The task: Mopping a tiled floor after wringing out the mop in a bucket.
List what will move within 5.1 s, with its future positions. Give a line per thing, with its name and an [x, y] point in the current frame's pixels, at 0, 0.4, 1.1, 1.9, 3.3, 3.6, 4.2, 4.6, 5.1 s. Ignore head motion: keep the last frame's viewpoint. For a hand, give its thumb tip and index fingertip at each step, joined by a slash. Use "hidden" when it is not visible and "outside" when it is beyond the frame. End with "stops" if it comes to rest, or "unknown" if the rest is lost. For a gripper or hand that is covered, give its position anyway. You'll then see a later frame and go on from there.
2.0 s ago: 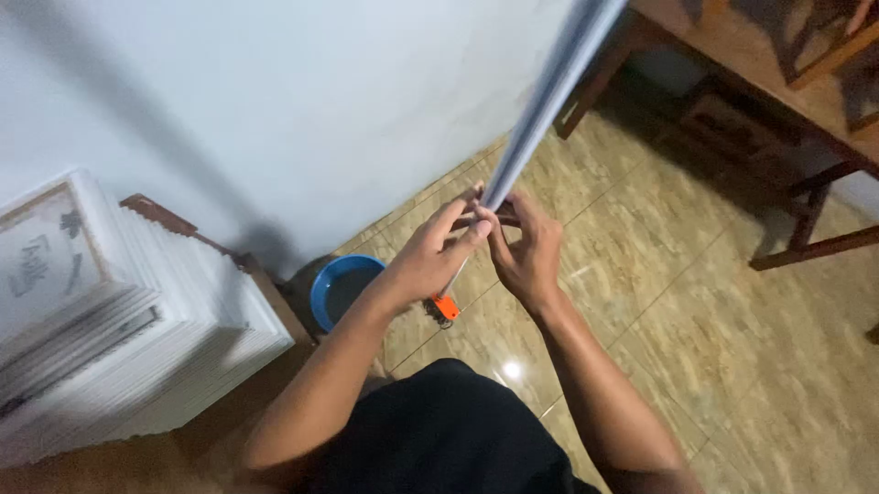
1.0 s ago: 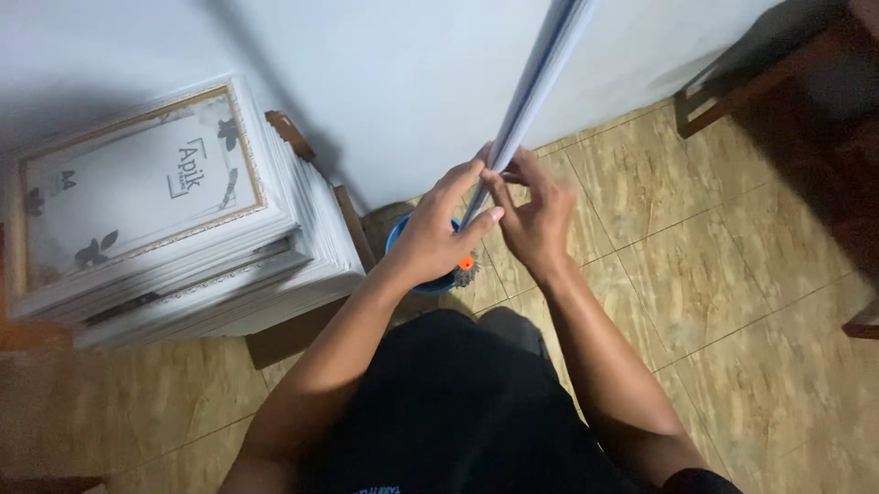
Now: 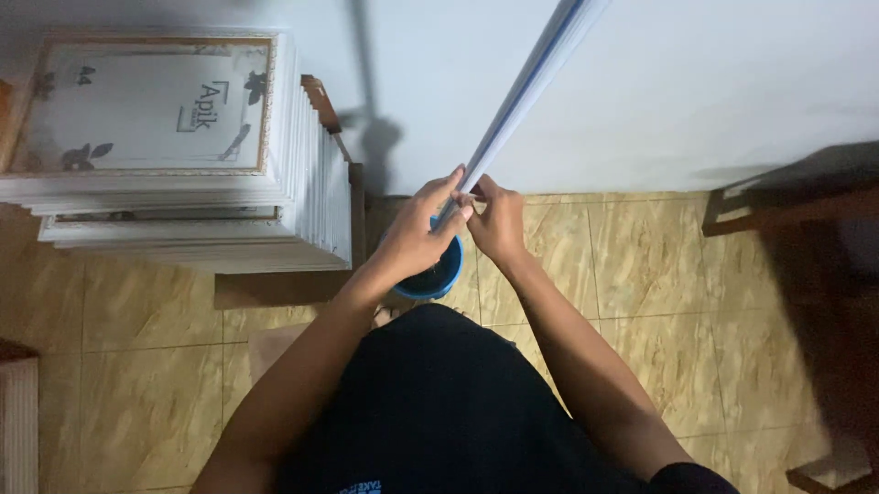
string mop with orange head and white-blue handle: [464, 189] [460, 201] [479, 190] [420, 180] [482, 220] [503, 242] [470, 292] [329, 286] outside
left hand: [468, 212]/[460, 165] [462, 217]/[459, 179] [494, 212]/[477, 156] [413, 196]/[415, 173] [499, 220]/[485, 215] [518, 231]/[511, 237] [490, 284]/[488, 285] [341, 271]/[341, 265] outside
right hand: [457, 195]/[466, 179] [458, 216]/[461, 203] [479, 181]/[481, 163] [414, 183]/[417, 167] [610, 251]/[607, 226] [583, 282]/[573, 274] [564, 287]/[555, 289] [422, 240]/[416, 255] [155, 103]/[152, 128]

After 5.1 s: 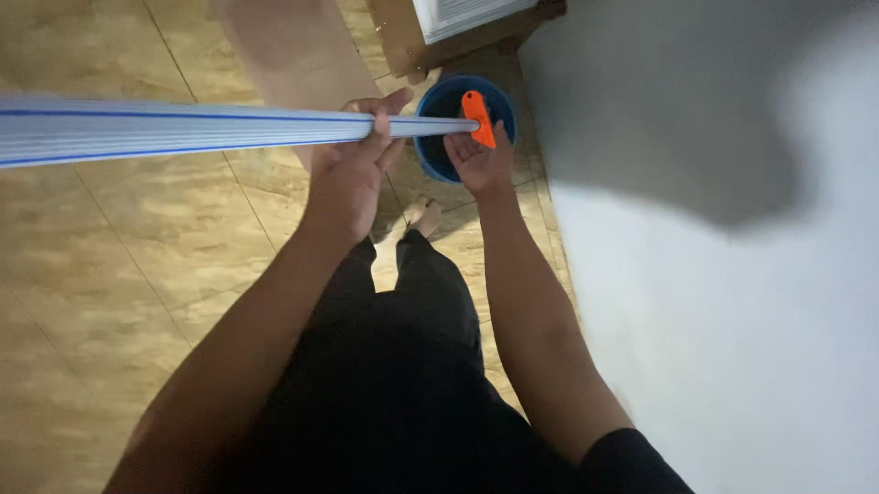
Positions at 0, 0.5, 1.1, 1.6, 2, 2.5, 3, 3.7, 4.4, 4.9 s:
string mop with orange head and white-blue handle: [371, 128] [320, 134] [365, 173] [451, 70] [448, 79] [440, 71] [438, 75] [429, 124] [441, 136] [423, 163]
left hand: [385, 117]/[386, 120] [377, 105]/[362, 104] [447, 100]/[436, 86] [457, 91]/[447, 91] [449, 90]/[440, 98] [441, 79]/[431, 83] [439, 84]/[432, 94] [413, 92]/[434, 107] [459, 48]/[469, 50] [471, 100]/[466, 102]
right hand: [503, 121]/[471, 116] [416, 93]/[419, 93] [448, 114]/[437, 117] [424, 107]/[423, 92] [507, 80]/[459, 97] [491, 13]/[437, 9] [485, 18]/outside [480, 37]/[457, 23] [480, 74]/[452, 61] [462, 78]/[447, 73]

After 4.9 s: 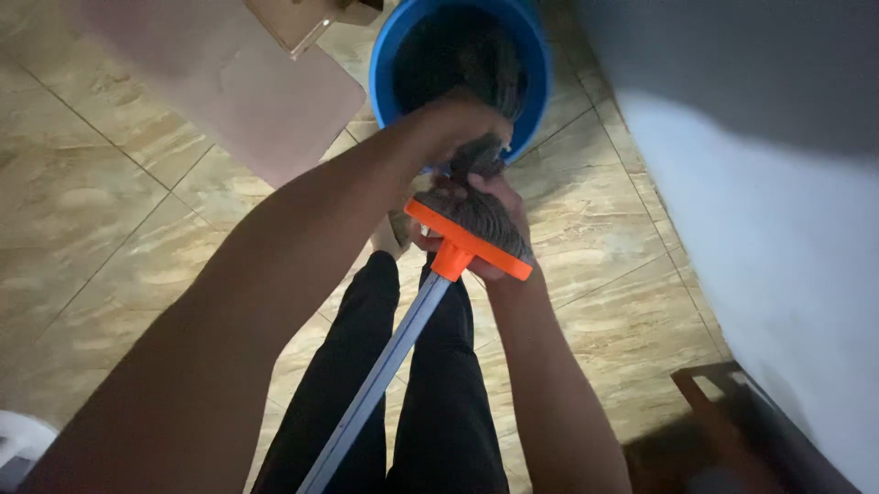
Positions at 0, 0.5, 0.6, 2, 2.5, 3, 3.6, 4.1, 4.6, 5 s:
string mop with orange head and white-blue handle: [426, 302] [392, 276] [401, 264] [420, 292] [425, 282] [427, 293] [412, 295] [402, 280] [400, 279] [395, 293]
left hand: [510, 140]/[502, 134] [485, 126]/[467, 75] [495, 101]/[489, 73] [448, 109]/[493, 148] [437, 166]/[452, 101] [447, 80]/[492, 97] [496, 144]/[487, 128] [484, 128]/[474, 111] [488, 137]/[482, 124] [476, 91]/[442, 99]
right hand: [481, 174]/[451, 159] [445, 163]/[420, 149] [455, 151]/[422, 144] [489, 170]/[443, 163] [495, 162]/[453, 146] [482, 162]/[430, 166] [435, 199]/[430, 195] [427, 184]/[420, 180] [430, 182]/[418, 180] [430, 201]/[422, 197]

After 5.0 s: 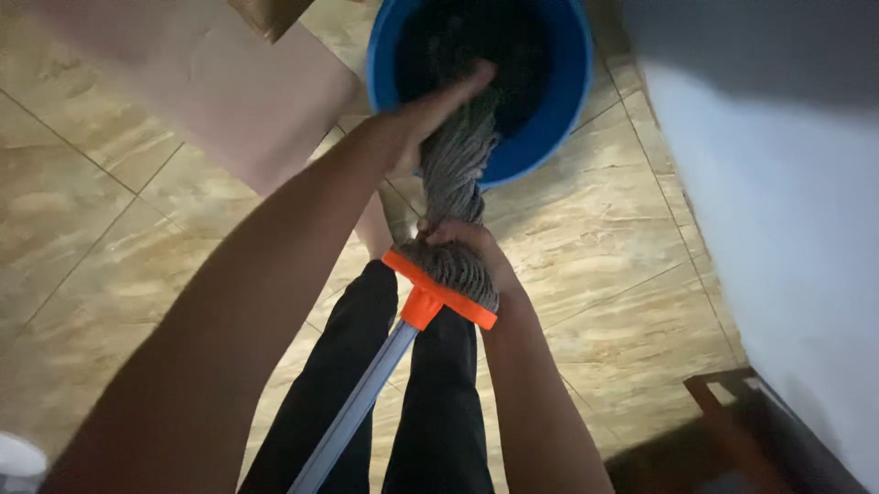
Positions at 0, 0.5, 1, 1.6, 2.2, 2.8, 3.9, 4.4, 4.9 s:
string mop with orange head and white-blue handle: [397, 343] [411, 365] [417, 377] [392, 360] [384, 369] [372, 407] outside outside outside
left hand: [493, 98]/[449, 103] [433, 67]/[512, 80] [524, 118]/[501, 130] [509, 122]/[495, 117] [513, 115]/[489, 107] [462, 183]/[449, 124] outside unknown
right hand: [438, 235]/[429, 228] [457, 257]/[443, 244] [458, 272]/[448, 263] [434, 253]/[430, 241] [427, 259]/[413, 245] [485, 252]/[462, 263] outside unknown

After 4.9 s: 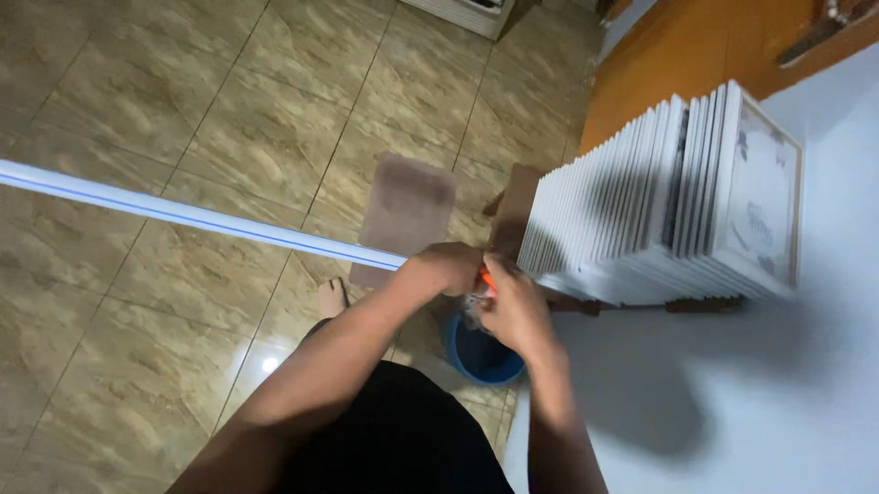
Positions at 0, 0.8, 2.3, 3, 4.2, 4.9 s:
string mop with orange head and white-blue handle: [364, 255] [334, 32] outside outside outside outside
left hand: [487, 296]/[480, 278] [413, 65]/[426, 27] outside outside [637, 9]/[627, 17] [549, 14]/[539, 14]
right hand: [480, 301]/[488, 252] [439, 73]/[446, 48] outside outside outside outside

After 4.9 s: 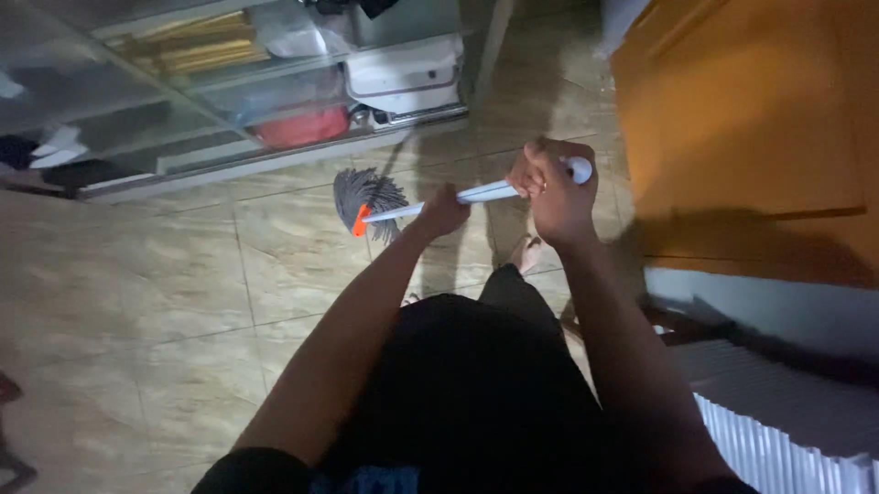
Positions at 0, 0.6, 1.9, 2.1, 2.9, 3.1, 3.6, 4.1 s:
string mop with orange head and white-blue handle: [433, 206] [513, 175] outside outside [609, 203] [583, 187] [512, 162] [601, 346]
left hand: [466, 200]/[453, 196] [555, 194]/[553, 187] [542, 63]/[536, 56] [564, 76]/[569, 61] [614, 242]/[602, 229] [581, 221]/[573, 211] [498, 201]/[504, 191] [591, 370]/[584, 363]
right hand: [533, 149]/[540, 179] [652, 143]/[646, 171] outside outside [817, 223]/[798, 258] [766, 212]/[741, 246] [583, 204]/[570, 227] [704, 440]/[655, 454]

